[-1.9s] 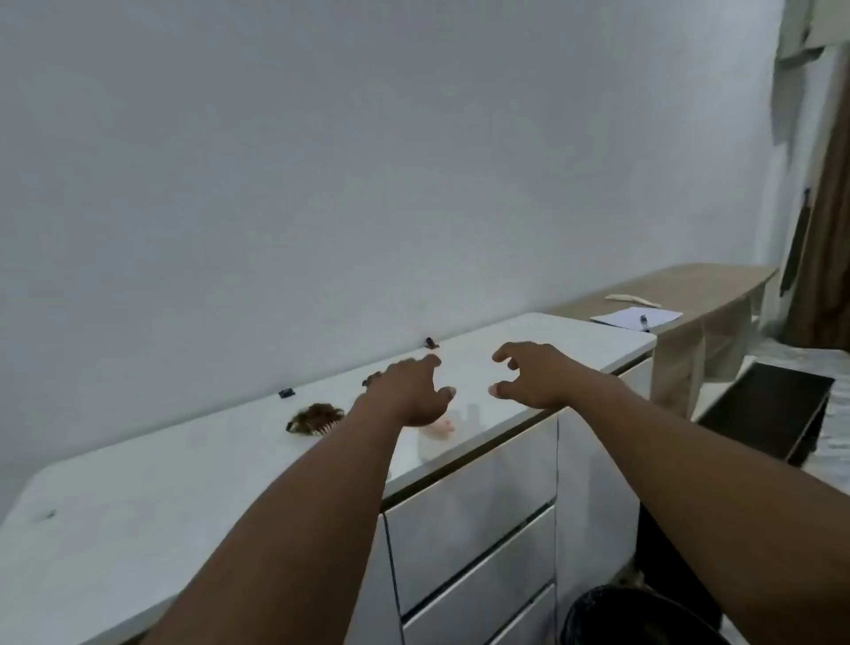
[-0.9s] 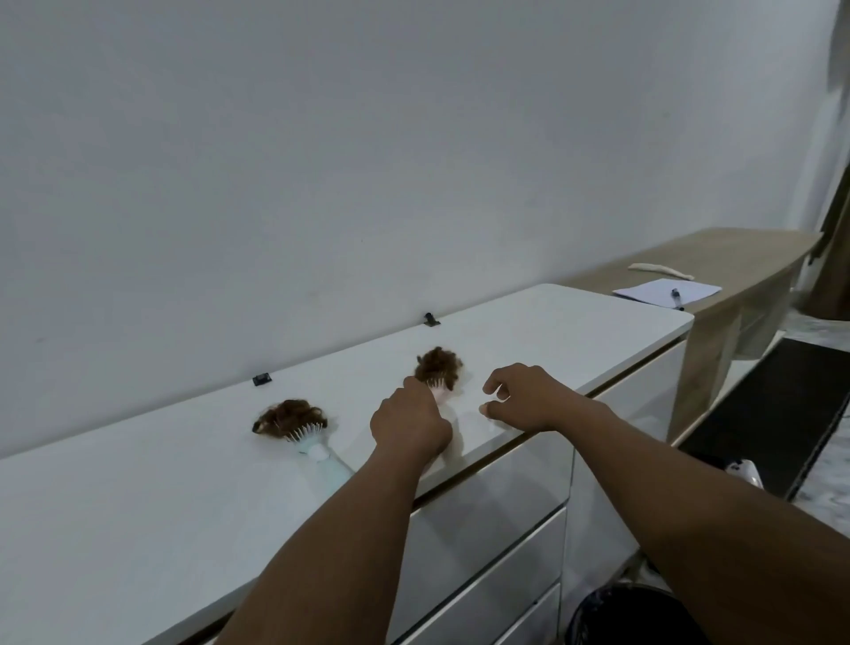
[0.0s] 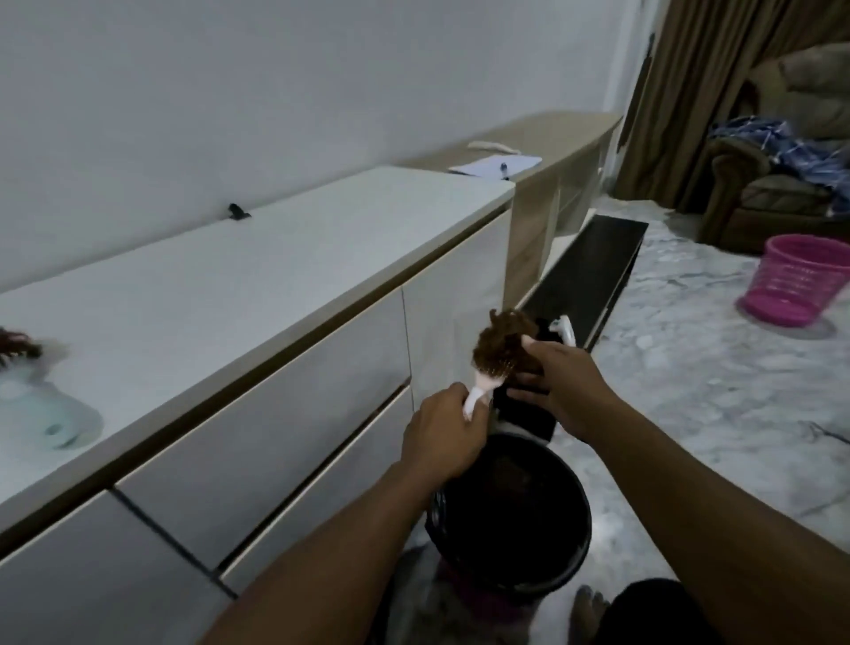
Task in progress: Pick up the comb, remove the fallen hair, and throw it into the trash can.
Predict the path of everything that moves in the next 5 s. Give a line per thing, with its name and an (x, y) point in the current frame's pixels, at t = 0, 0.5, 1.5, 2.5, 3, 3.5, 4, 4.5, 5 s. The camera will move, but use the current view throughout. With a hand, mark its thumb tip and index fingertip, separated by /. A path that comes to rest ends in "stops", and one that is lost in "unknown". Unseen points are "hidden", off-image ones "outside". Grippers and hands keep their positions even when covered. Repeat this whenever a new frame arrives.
pale pink hairbrush: (483, 386) (483, 499) (485, 481) (482, 480) (481, 473) (481, 472) (480, 473) (471, 472) (473, 471)
clump of brown hair: (505, 343) (499, 452) (500, 440) (496, 442) (499, 441) (497, 435) (496, 432) (505, 437) hidden
left hand: (485, 394)/(470, 419) (484, 506)/(469, 515) (486, 489)/(477, 494) (484, 488)/(476, 494) (483, 481)/(475, 490) (484, 480)/(477, 489) (482, 480)/(474, 488) (477, 477)/(474, 487) (476, 477)/(470, 486)
right hand: (521, 341)/(513, 350) (515, 473)/(516, 486) (516, 455)/(517, 453) (506, 444)/(511, 437) (511, 454)/(508, 451) (498, 453)/(499, 450) (495, 443)/(501, 434) (513, 451)/(508, 443) (498, 479)/(502, 473)

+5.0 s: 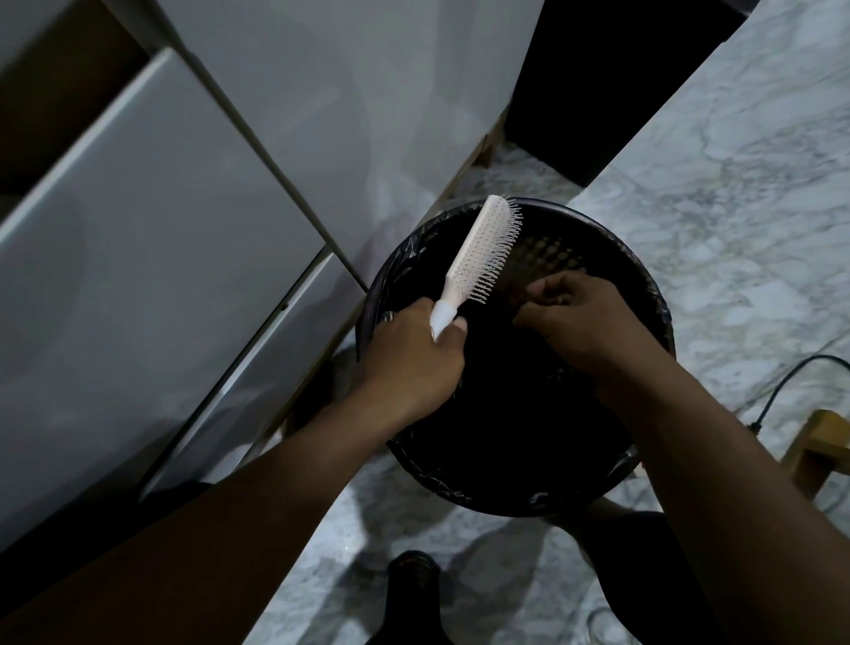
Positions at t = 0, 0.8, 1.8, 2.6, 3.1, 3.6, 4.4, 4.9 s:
pale pink hairbrush: (456, 293) (474, 292) (481, 316) (469, 302) (483, 314) (476, 309) (475, 260) hidden
left hand: (461, 311)/(446, 337) (483, 314)/(479, 332) (484, 341)/(466, 367) (478, 332)/(462, 349) (485, 346)/(480, 359) (476, 341)/(474, 356) unknown
right hand: (510, 313)/(519, 298) (535, 255)/(526, 273) (586, 241)/(547, 276) (534, 264)/(533, 275) (515, 250)/(532, 289) (574, 260)/(546, 289) (841, 332)/outside unknown

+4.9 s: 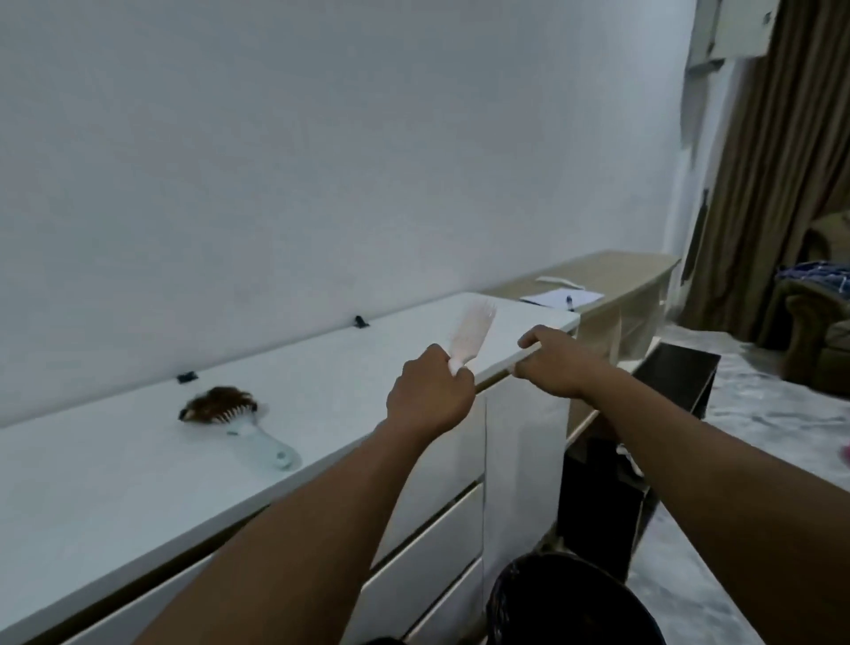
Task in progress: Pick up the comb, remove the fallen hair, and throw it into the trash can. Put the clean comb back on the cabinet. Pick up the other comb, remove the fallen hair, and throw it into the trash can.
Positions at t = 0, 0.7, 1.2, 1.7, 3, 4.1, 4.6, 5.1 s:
pale pink hairbrush: (460, 356) (306, 354) (323, 390) (319, 409) (319, 409) hidden hidden hidden
mint green hairbrush: (247, 430) (247, 430) (247, 430) (247, 430) (281, 324) (547, 587) (545, 625) (543, 604)
clump of brown hair: (218, 404) (218, 404) (218, 404) (218, 404) (278, 275) (559, 550) (566, 596) (559, 570)
left hand: (460, 363)/(451, 367) (304, 353)/(288, 352) (315, 375)/(301, 371) (309, 367)/(291, 366) (287, 337)/(270, 345) (553, 587)/(537, 607) (549, 631)/(534, 630) (548, 604)/(540, 608)
right hand: (510, 366)/(520, 347) (341, 328)/(353, 313) (335, 352)/(344, 341) (330, 363)/(339, 355) (319, 302)/(333, 292) (567, 567)/(575, 577) (576, 611)/(581, 602) (564, 575)/(566, 576)

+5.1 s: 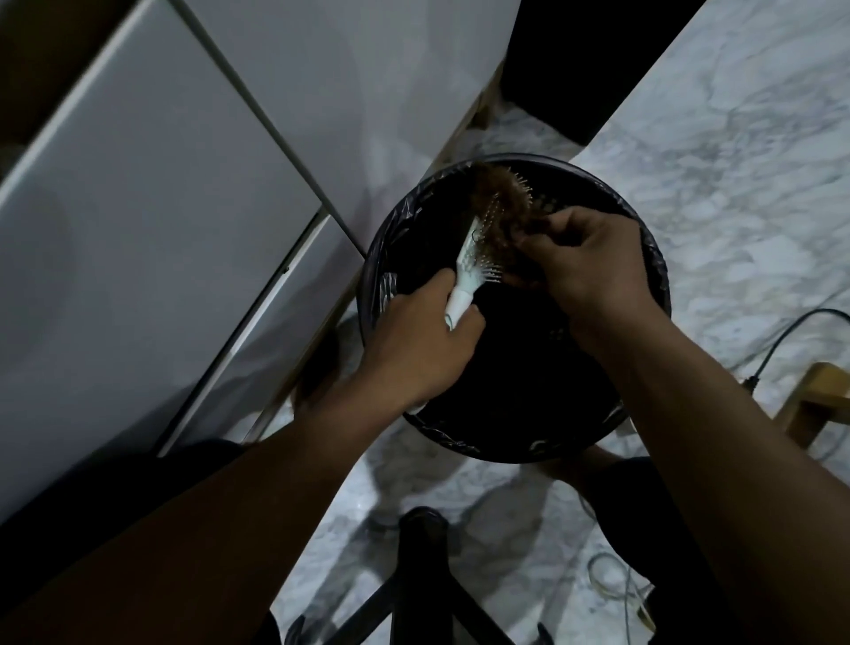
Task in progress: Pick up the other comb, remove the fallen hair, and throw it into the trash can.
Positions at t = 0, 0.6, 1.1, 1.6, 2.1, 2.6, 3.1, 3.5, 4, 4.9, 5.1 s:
mint green hairbrush: (466, 285) (471, 288) (469, 284) (470, 276) (485, 286) (478, 277) (466, 277) (449, 269) (469, 266) (481, 270) (477, 266)
clump of brown hair: (507, 219) (522, 208) (528, 227) (543, 211) (578, 200) (585, 201) (551, 199) (569, 207) (539, 253) hidden hidden
left hand: (476, 300)/(459, 313) (483, 308)/(462, 307) (478, 306)/(460, 307) (481, 296)/(461, 301) (488, 312)/(470, 292) (488, 293)/(468, 304) (478, 292)/(459, 307) (466, 283)/(441, 298) (477, 284)/(456, 285) (495, 283)/(465, 296) (490, 279)/(460, 295)
right hand: (517, 235)/(525, 243) (496, 223)/(524, 210) (545, 208)/(534, 218) (550, 215)/(538, 217) (519, 196)/(537, 190) (557, 185)/(551, 192) (505, 219)/(514, 202) (544, 238)/(536, 219) (519, 234)/(499, 222) (561, 156)/(510, 181) (561, 162)/(509, 226)

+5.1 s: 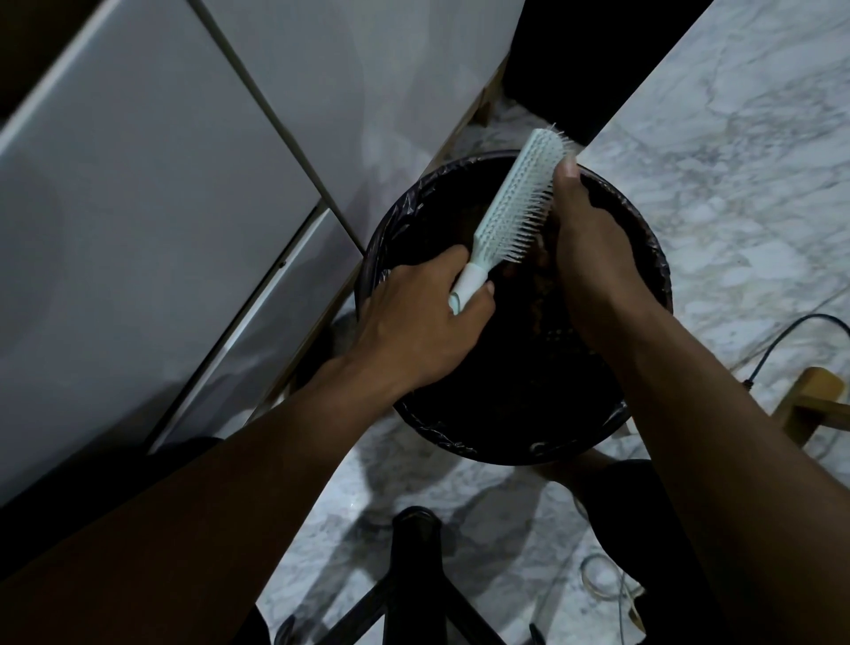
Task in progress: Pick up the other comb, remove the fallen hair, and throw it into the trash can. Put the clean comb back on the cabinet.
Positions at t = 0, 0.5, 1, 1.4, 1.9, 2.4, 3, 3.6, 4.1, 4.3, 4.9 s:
mint green hairbrush: (479, 265) (453, 256) (444, 257) (462, 263) (451, 252) (479, 281) (474, 290) (431, 308) hidden hidden hidden
left hand: (493, 278)/(462, 293) (467, 266)/(441, 287) (454, 271)/(427, 282) (475, 276)/(447, 290) (465, 262)/(444, 291) (495, 292)/(470, 322) (486, 307)/(462, 331) (450, 317)/(429, 336) unknown
right hand: (569, 158)/(513, 224) (535, 212)/(547, 261) (508, 230)/(513, 273) (498, 206)/(496, 249) (579, 176)/(564, 221) (521, 196)/(526, 258) (513, 187)/(532, 262) (496, 260)/(519, 303) unknown

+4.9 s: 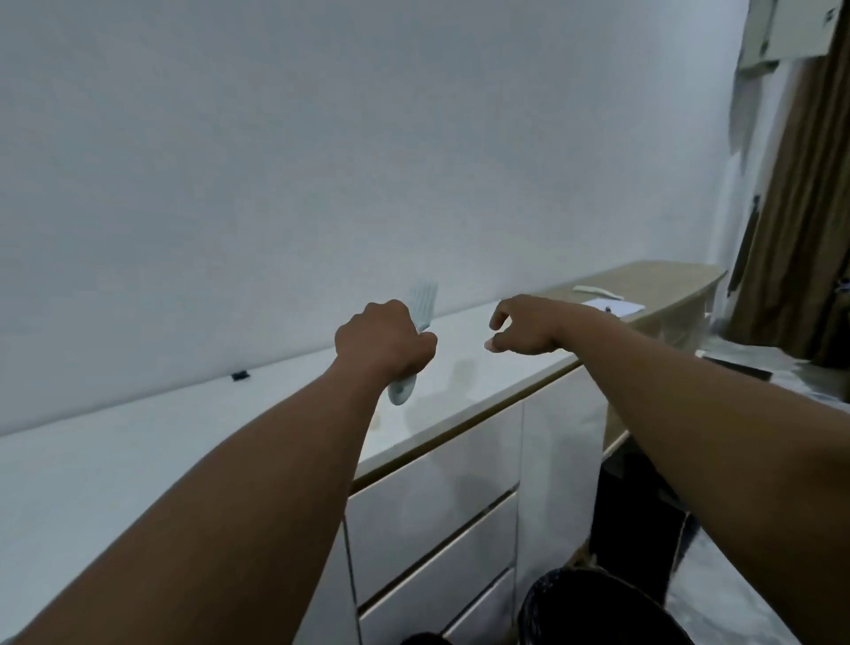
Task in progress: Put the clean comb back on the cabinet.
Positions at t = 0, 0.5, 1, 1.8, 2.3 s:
pale pink hairbrush: (355, 399) (355, 399) (355, 399) (352, 399) (328, 400)
mint green hairbrush: (414, 338) (278, 364) (276, 400) (278, 414) (261, 420)
left hand: (421, 335)/(401, 334) (282, 361)/(263, 360) (281, 394)/(260, 393) (284, 408)/(270, 410) (265, 413)/(254, 415)
right hand: (486, 341)/(492, 326) (332, 359)/(341, 344) (326, 389)/(335, 374) (350, 397)/(345, 388) (320, 397)/(317, 389)

